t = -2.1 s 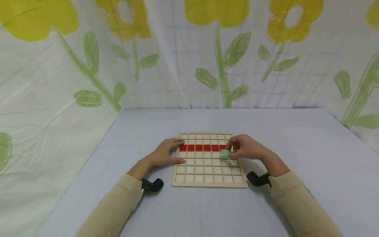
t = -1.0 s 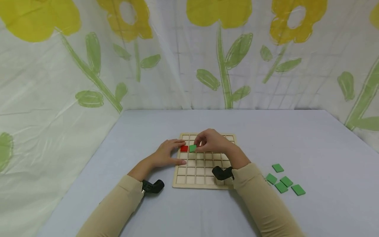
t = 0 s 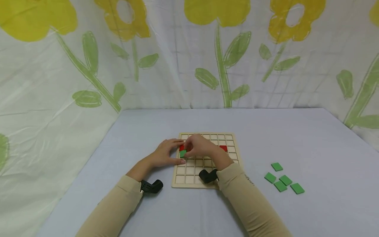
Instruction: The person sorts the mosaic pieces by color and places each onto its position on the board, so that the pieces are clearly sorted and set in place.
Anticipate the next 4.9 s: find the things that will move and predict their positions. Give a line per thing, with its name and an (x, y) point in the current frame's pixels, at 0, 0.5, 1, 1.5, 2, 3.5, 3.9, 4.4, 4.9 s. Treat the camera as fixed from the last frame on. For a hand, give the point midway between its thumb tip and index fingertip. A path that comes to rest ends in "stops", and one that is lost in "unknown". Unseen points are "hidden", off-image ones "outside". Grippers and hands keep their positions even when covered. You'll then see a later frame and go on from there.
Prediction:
right hand: (182, 154) (181, 155) (185, 155) (205, 158) (224, 166) (265, 175) (267, 179) stops

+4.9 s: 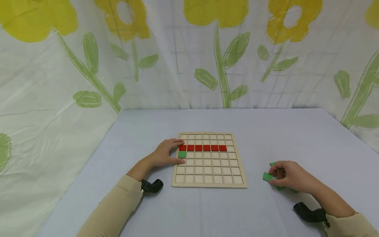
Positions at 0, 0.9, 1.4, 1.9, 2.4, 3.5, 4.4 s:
green square tile: (268, 177) (263, 172) (254, 169) (244, 165) (238, 163) (218, 159) (203, 152)
right hand: (266, 180) (263, 175) (255, 171) (245, 167) (239, 165) (218, 161) (203, 154)

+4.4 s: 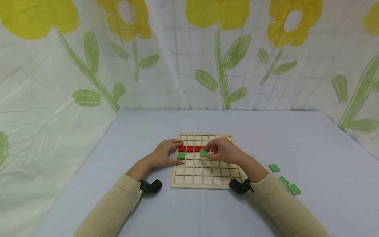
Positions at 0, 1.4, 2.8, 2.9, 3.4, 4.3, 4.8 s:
green square tile: (203, 153) (190, 153) stops
right hand: (203, 155) (188, 154) (188, 156) (188, 155) (193, 151) (225, 150) (240, 152)

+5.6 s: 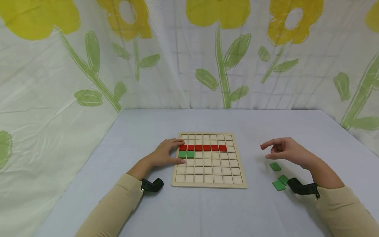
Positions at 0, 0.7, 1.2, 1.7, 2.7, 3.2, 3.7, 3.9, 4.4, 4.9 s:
green square tile: (275, 167) (275, 167) (275, 167) (274, 166) (274, 166) (274, 165) (274, 163) (274, 162) (268, 157) (263, 153)
right hand: (262, 153) (273, 161) (274, 166) (274, 167) (274, 167) (274, 165) (275, 164) (275, 162) (268, 158) (262, 155)

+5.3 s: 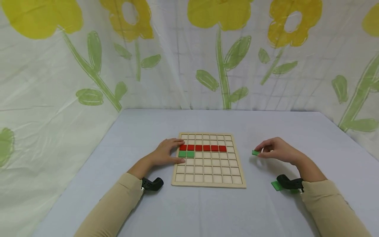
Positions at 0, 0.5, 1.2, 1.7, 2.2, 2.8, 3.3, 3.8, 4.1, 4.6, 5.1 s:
green square tile: (256, 153) (244, 151) (231, 149) (223, 149) (213, 149) (201, 151) (199, 153) stops
right hand: (254, 154) (243, 153) (229, 149) (221, 149) (211, 149) (199, 152) (196, 154) (196, 154) (198, 154) (202, 154) (210, 159)

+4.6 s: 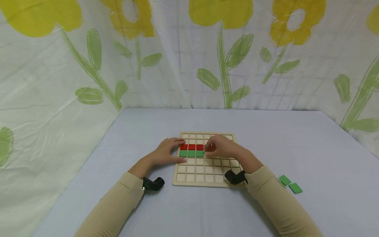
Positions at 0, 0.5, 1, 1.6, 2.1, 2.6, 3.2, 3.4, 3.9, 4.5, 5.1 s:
green square tile: hidden hidden hidden (279, 185) (279, 185) (279, 185) (279, 185) (279, 185) (276, 183) (275, 180) (269, 173)
right hand: (203, 154) (211, 159) (226, 164) (245, 168) (260, 172) (272, 182) (277, 186) (277, 186) (276, 185) (274, 182) (267, 174)

